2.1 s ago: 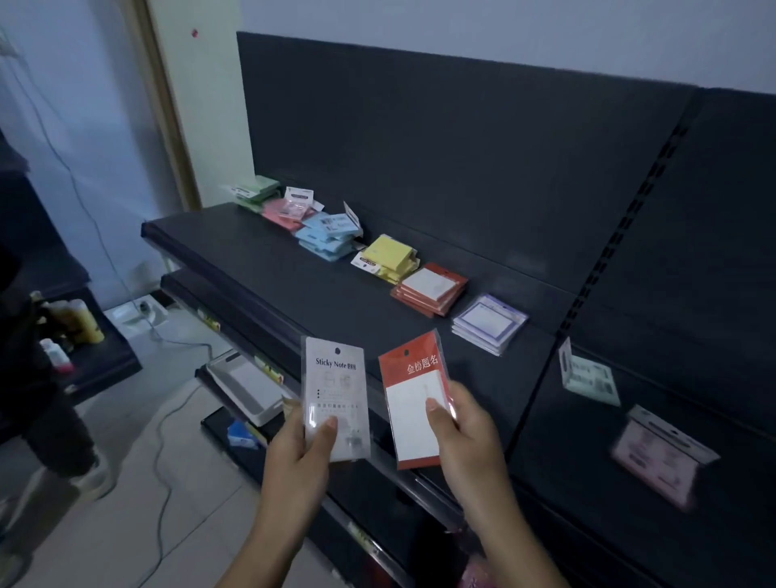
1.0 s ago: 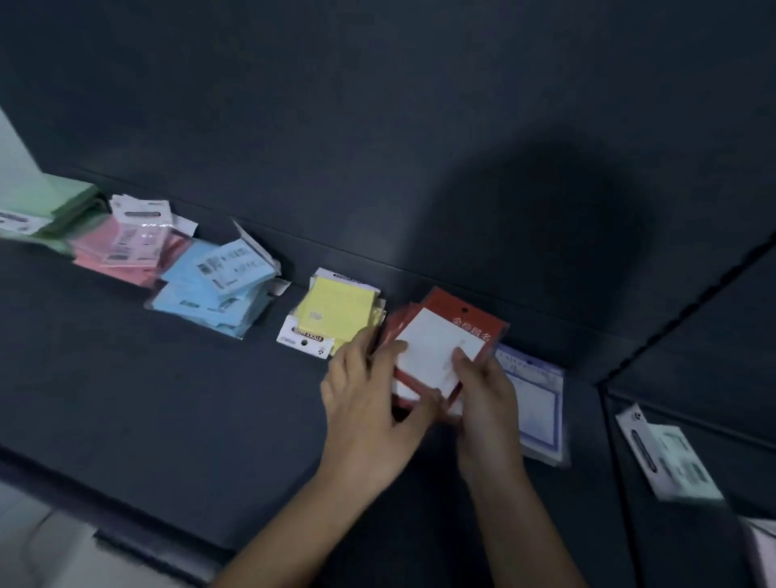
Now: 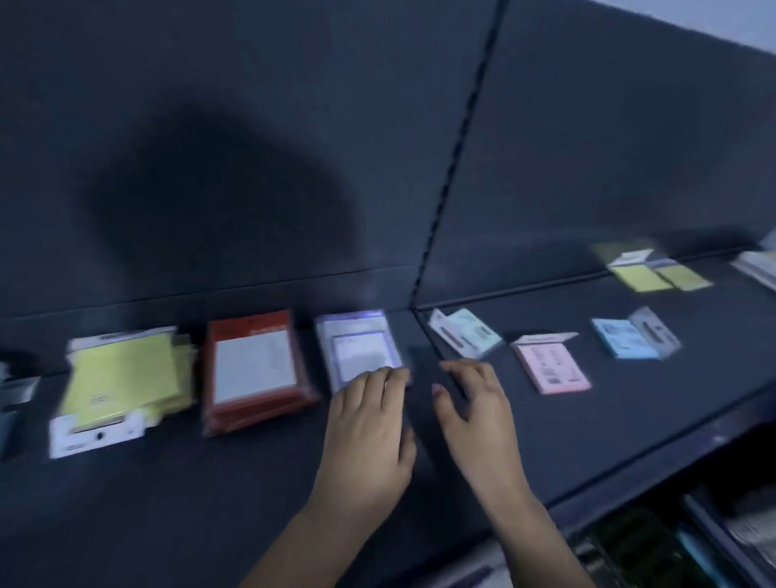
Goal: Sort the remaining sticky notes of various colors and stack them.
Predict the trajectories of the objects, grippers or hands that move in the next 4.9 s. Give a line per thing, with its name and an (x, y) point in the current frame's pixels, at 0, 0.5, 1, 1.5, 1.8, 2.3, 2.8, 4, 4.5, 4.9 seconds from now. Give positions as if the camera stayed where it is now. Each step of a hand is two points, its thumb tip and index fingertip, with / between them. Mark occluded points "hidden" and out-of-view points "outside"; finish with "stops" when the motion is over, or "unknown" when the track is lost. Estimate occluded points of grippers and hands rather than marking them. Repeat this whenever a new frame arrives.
yellow sticky note pack: (638, 274) (638, 274) (638, 274) (638, 274) (638, 274) (643, 274) (680, 291) outside outside outside
yellow sticky note pack: (681, 275) (681, 275) (681, 275) (681, 275) (681, 275) (682, 270) (695, 302) (700, 530) outside outside
left hand: (410, 435)/(405, 378) outside/(758, 402) (758, 373)/(736, 347) (685, 300)/(661, 287) (656, 289)/(638, 286) (649, 288)/(619, 271) (680, 295)/(652, 273) outside outside outside
right hand: (437, 386)/(435, 362) outside outside outside (742, 312)/(748, 297) (680, 280)/(689, 263) (689, 288)/(687, 267) (672, 492)/(660, 495) outside (216, 574)/(192, 549)

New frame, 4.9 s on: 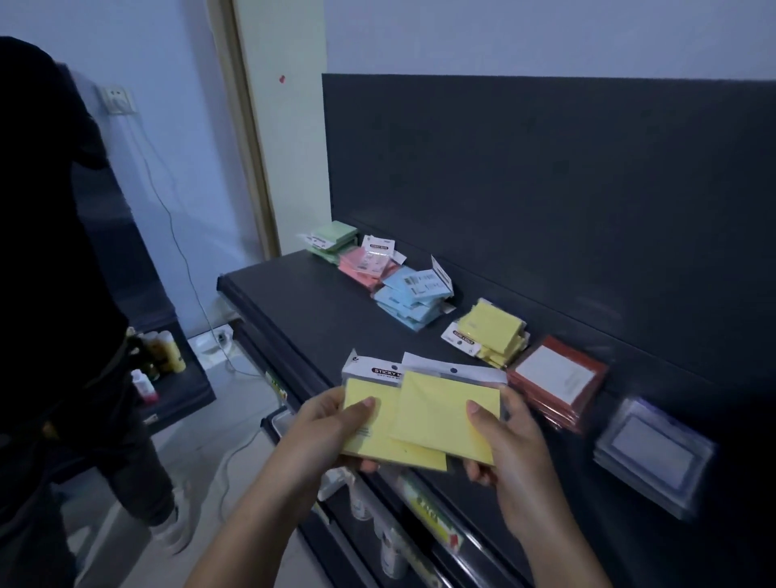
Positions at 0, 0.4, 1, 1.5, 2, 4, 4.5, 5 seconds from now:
yellow sticky note pack: (376, 418) (426, 334) (467, 299) hidden hidden hidden hidden hidden
yellow sticky note pack: (447, 410) (482, 342) (509, 323) (490, 312) stops
left hand: (375, 398)/(387, 404) (443, 329)/(447, 330) (480, 307)/(472, 286) (479, 311)/(470, 274) (649, 481)/(673, 486) outside unknown
right hand: (467, 403)/(466, 387) (492, 334)/(498, 320) (503, 332)/(535, 314) (503, 326)/(520, 305) (698, 573)/(700, 537) outside outside outside

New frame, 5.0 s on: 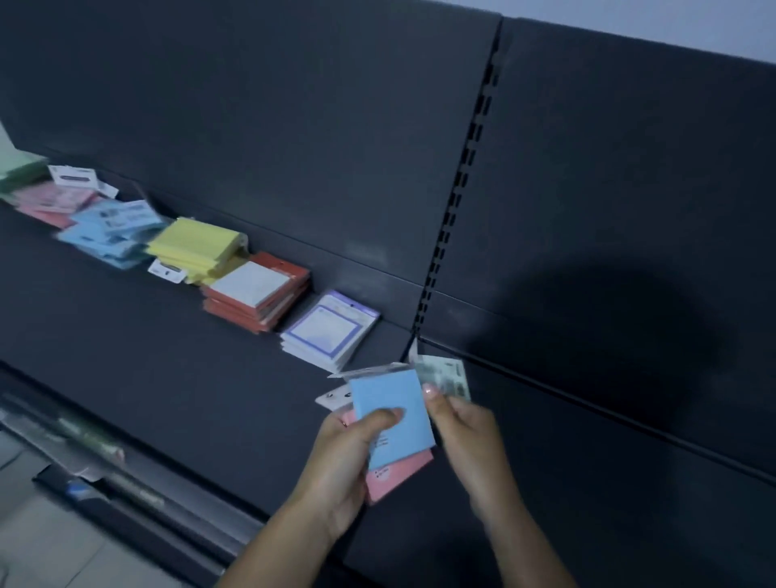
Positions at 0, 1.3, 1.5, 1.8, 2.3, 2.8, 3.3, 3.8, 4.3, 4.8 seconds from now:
pink sticky note pack: (394, 474) (174, 521) (51, 552) outside outside outside outside (65, 176) (49, 179) (53, 181)
blue sticky note pack: (392, 416) (157, 452) (51, 469) outside outside (81, 190) (88, 212) (103, 249) stops
green sticky note pack: (443, 377) (259, 425) (173, 408) (104, 366) (3, 304) outside outside outside outside outside
left hand: (402, 413)/(406, 403) (167, 454)/(203, 429) (43, 480)/(112, 429) outside outside outside outside outside outside outside
right hand: (425, 389)/(411, 407) (217, 436)/(209, 403) (106, 439)/(85, 409) outside outside (65, 178)/(78, 177) (44, 168)/(58, 174) (61, 167)/(83, 167) (52, 182)/(65, 165) outside

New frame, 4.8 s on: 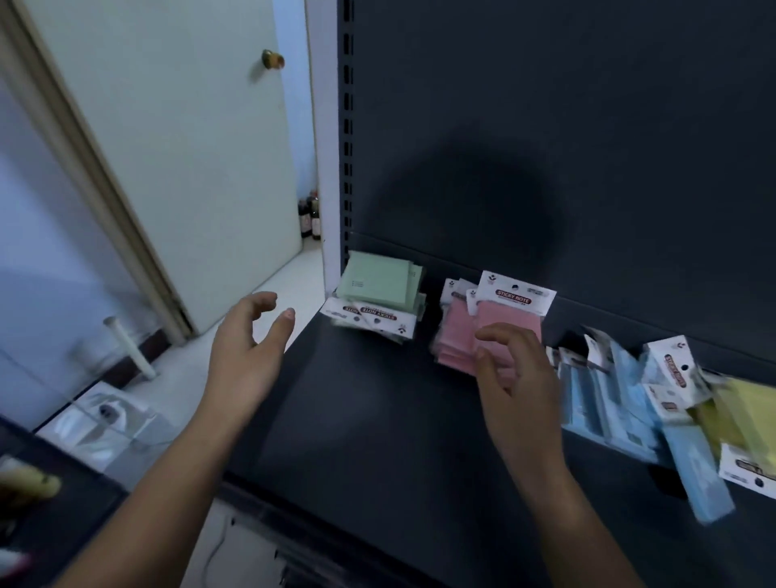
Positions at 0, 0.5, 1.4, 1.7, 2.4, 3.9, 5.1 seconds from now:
green sticky note pack: (376, 279) (376, 279) (370, 264) (376, 281) (364, 400) (341, 374) hidden
green sticky note pack: (384, 288) (384, 288) (384, 288) (384, 288) (384, 288) (396, 310) (340, 394)
left hand: (284, 305)/(279, 293) (309, 313)/(306, 302) (357, 275)/(355, 258) (372, 291)/(378, 282) (357, 410)/(368, 353) (393, 296)/(413, 232) unknown
right hand: (481, 351)/(469, 331) (478, 361)/(461, 345) (390, 305)/(388, 273) (405, 318)/(405, 293) (384, 398)/(391, 364) (422, 268)/(418, 234) (383, 347)/(397, 334)

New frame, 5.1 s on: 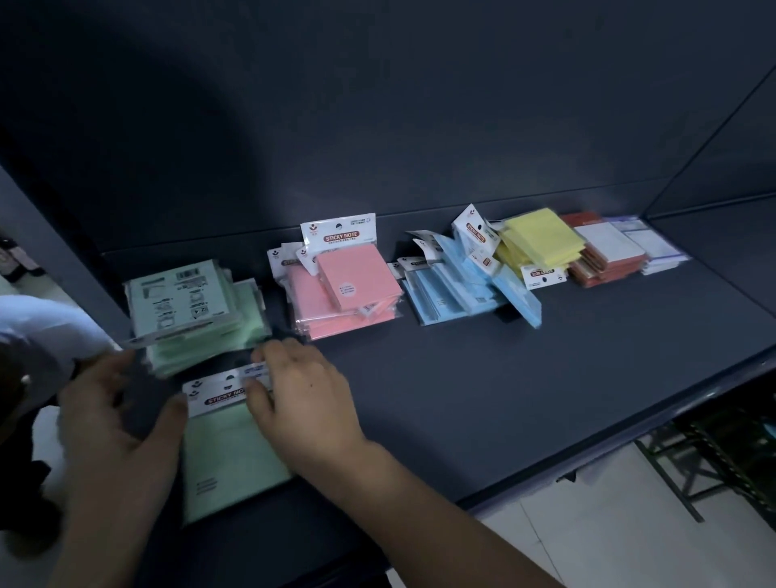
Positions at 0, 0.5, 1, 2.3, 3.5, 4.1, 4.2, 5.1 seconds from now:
green sticky note pack: (179, 302) (186, 316) (197, 327) (368, 405) (411, 398) stops
narrow green sticky note pack: hidden hidden hidden (224, 305) (221, 309) (264, 430) (266, 458) (265, 507)
narrow green sticky note pack: hidden hidden hidden (199, 325) (199, 325) (199, 325) (199, 325) (203, 343)
right hand: (249, 367)/(255, 343) (224, 320)/(233, 273) (228, 304)/(236, 289) (368, 378)/(360, 345) (240, 350)/(225, 324) (258, 390)/(252, 378) (260, 412)/(250, 400) (218, 349)/(209, 332)

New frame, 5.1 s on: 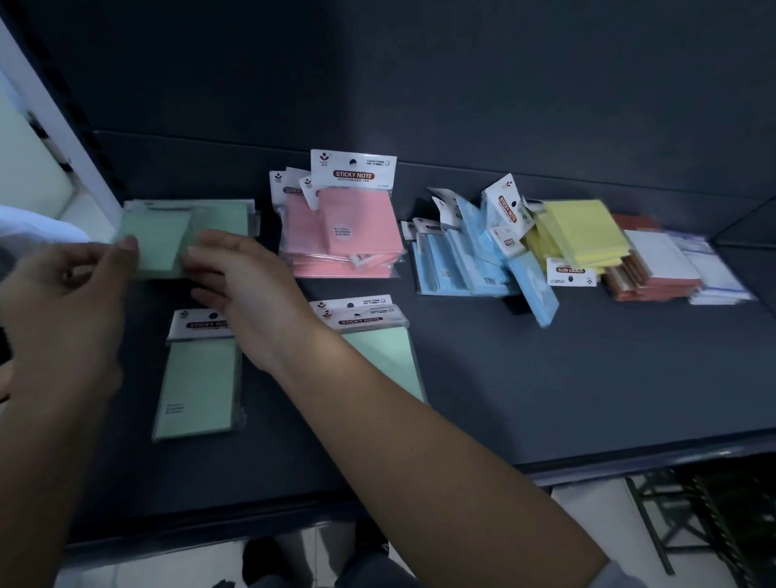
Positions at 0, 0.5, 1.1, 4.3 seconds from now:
narrow green sticky note pack: (155, 239) (185, 357) (201, 376) hidden
left hand: (139, 236)/(151, 252) (190, 333)/(193, 305) (199, 319)/(172, 290) (241, 246)/(203, 214)
right hand: (183, 255)/(177, 235) (204, 313)/(208, 293) (226, 329)/(225, 301) (284, 275)/(285, 233)

